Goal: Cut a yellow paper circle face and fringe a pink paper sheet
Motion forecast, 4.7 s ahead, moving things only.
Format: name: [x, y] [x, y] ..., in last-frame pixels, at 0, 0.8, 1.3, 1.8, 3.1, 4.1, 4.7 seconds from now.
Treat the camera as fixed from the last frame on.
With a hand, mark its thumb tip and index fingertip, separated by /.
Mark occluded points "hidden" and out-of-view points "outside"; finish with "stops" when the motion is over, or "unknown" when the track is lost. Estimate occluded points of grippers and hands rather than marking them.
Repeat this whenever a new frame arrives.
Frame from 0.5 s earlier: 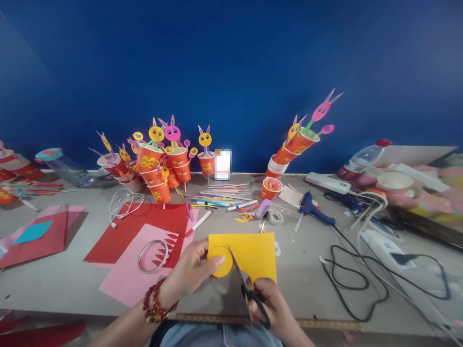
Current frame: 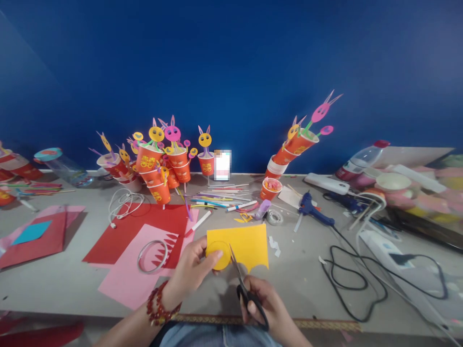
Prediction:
yellow paper sheet: [246, 246] [245, 257] [242, 255] [243, 254] [242, 254] [241, 256] [242, 259]
yellow paper circle: [218, 255] [220, 267] [220, 269] [220, 268] [218, 265] stops
left hand: [224, 248]/[223, 253] [227, 260]/[228, 262] [225, 261]/[228, 264] [227, 262]/[231, 261] [226, 260]/[226, 263] stops
right hand: [249, 305]/[250, 309] [255, 300]/[255, 306] [249, 299]/[252, 302] [247, 303]/[254, 299] [249, 297]/[253, 299] [249, 298]/[255, 299] [251, 299]/[257, 300]

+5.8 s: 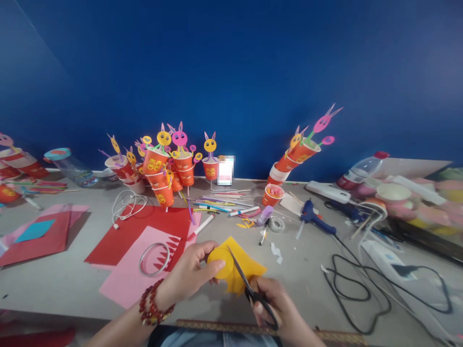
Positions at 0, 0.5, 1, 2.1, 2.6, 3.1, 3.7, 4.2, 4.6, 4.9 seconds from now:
yellow paper sheet: [243, 265] [242, 268] [238, 272] [233, 279] [234, 279] [233, 281] [232, 282] [232, 283] [231, 285] [231, 287]

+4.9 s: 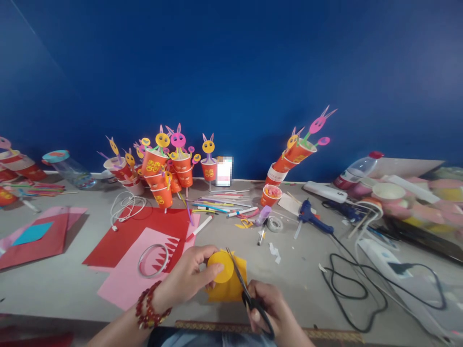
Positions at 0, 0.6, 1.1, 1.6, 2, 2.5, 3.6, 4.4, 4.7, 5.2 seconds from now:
black-handled scissors: [246, 291] [247, 292] [246, 291] [246, 292] [247, 293] [246, 293] [247, 291] [257, 263] [267, 276] [274, 272]
yellow paper sheet: [229, 286] [229, 290] [227, 294] [227, 294] [226, 295] [225, 296] [227, 294] [222, 257] stops
yellow paper circle: [221, 267] [222, 270] [221, 268] [220, 269] [221, 272] [220, 269] [222, 269] [210, 257] [227, 277] [254, 307]
left hand: [226, 266]/[221, 274] [226, 269]/[223, 276] [225, 268]/[220, 273] [225, 269]/[220, 275] [225, 270]/[220, 278] [225, 267]/[219, 275] [225, 267]/[222, 274] [216, 258]/[215, 263] [231, 275]/[233, 274] [251, 309]/[266, 316]
right hand: [251, 312]/[255, 312] [253, 314]/[257, 313] [252, 313]/[257, 311] [253, 315]/[258, 313] [253, 315]/[258, 315] [253, 313]/[256, 312] [252, 313]/[258, 310] [259, 275]/[267, 280] [279, 289]/[279, 288] [264, 275]/[259, 270]

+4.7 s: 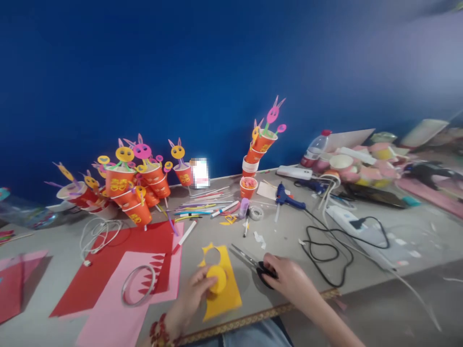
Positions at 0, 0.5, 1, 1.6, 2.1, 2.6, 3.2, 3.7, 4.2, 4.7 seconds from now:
yellow paper sheet: [226, 289] [226, 289] [226, 289] [226, 289] [210, 264] [144, 247] [139, 255] stops
yellow paper circle: [216, 280] [243, 300] [172, 248] [226, 250] [225, 263] [234, 258] [226, 258] [171, 249] [158, 255] [156, 270]
left hand: [218, 276]/[222, 274] [241, 303]/[255, 305] [172, 250]/[176, 244] [193, 254]/[197, 249] [208, 232]/[206, 237] [116, 245]/[116, 249] [189, 262]/[193, 255] [167, 252]/[167, 255] [149, 261]/[150, 261] [146, 277]/[146, 269]
right hand: [267, 274]/[267, 273] [249, 266]/[245, 262] [225, 272]/[219, 264] [227, 250]/[233, 259] [229, 263]/[236, 271] [238, 261]/[240, 264] [229, 259]/[234, 268] [216, 298]/[211, 266] outside outside

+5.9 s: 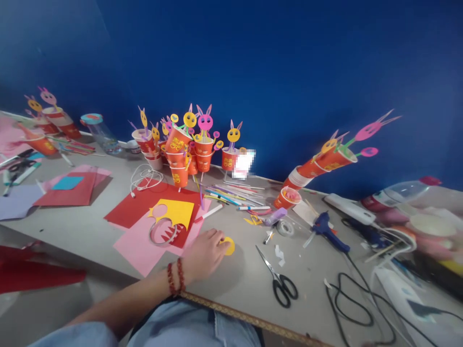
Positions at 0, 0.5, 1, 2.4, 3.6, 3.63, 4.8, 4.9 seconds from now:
left hand: [224, 251]/[232, 246] [237, 235]/[240, 230] [238, 205]/[239, 206] [210, 254]/[224, 248] stops

